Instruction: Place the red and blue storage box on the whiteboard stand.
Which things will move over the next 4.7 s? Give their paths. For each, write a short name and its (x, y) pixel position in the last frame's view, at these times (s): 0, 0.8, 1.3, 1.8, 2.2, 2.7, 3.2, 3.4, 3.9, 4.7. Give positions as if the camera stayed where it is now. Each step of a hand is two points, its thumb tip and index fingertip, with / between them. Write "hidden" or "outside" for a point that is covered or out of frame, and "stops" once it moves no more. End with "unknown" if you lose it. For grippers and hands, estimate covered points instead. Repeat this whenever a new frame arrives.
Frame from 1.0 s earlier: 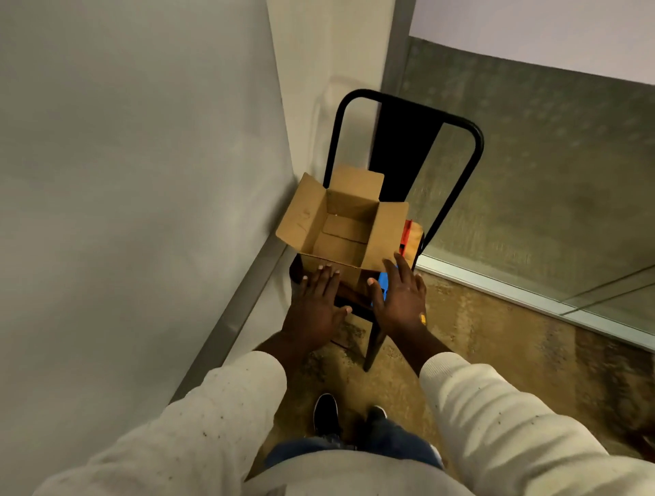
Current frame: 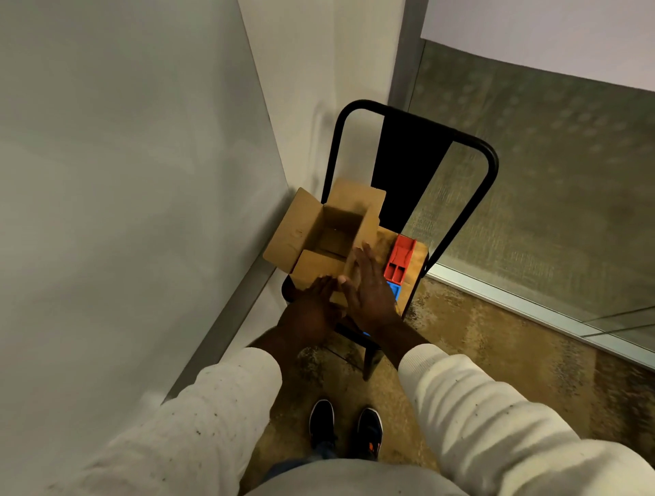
red storage box: (399, 259) (399, 259) (399, 259) (399, 259) (400, 258) (398, 270) (392, 307) (374, 328) (295, 410) outside
blue storage box: (392, 295) (392, 295) (392, 295) (392, 295) (385, 303) (377, 311) (353, 343) (330, 361) (239, 461) outside
left hand: (344, 309)/(340, 293) (373, 296)/(365, 267) (415, 324)/(390, 283) (403, 323)/(376, 294) (398, 317)/(373, 292) (387, 325)/(366, 296) (357, 361)/(342, 331) (338, 379)/(320, 353) (254, 480)/(231, 448) outside
right hand: (342, 275)/(354, 250) (376, 285)/(387, 256) (407, 291)/(419, 261) (414, 292)/(403, 257) (411, 279)/(390, 253) (411, 287)/(388, 262) (395, 324)/(380, 293) (378, 345)/(361, 313) (303, 420)/(282, 389) outside

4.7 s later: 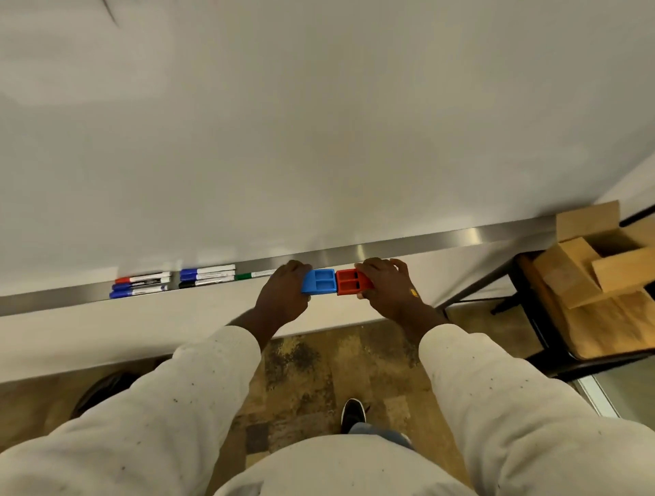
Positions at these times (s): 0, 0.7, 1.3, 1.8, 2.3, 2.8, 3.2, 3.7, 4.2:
red storage box: (361, 280) (344, 250) (350, 248) (363, 243) (361, 243) (374, 241) stops
blue storage box: (311, 282) (296, 260) (306, 258) (319, 254) (315, 253) (328, 252) (321, 253) stops
left hand: (309, 297)/(309, 269) (293, 274)/(291, 248) (304, 270)/(302, 246) (317, 268)/(314, 244) (315, 267)/(312, 243) (327, 266)/(324, 243) (329, 269)/(322, 247) (336, 270)/(322, 244) (337, 274)/(320, 248)
right hand: (361, 294)/(359, 266) (347, 267)/(342, 243) (354, 264)/(351, 240) (366, 261)/(364, 235) (363, 260)/(362, 234) (374, 259)/(373, 234) (368, 260)/(366, 241) (372, 258)/(373, 242) (370, 263)/(371, 243)

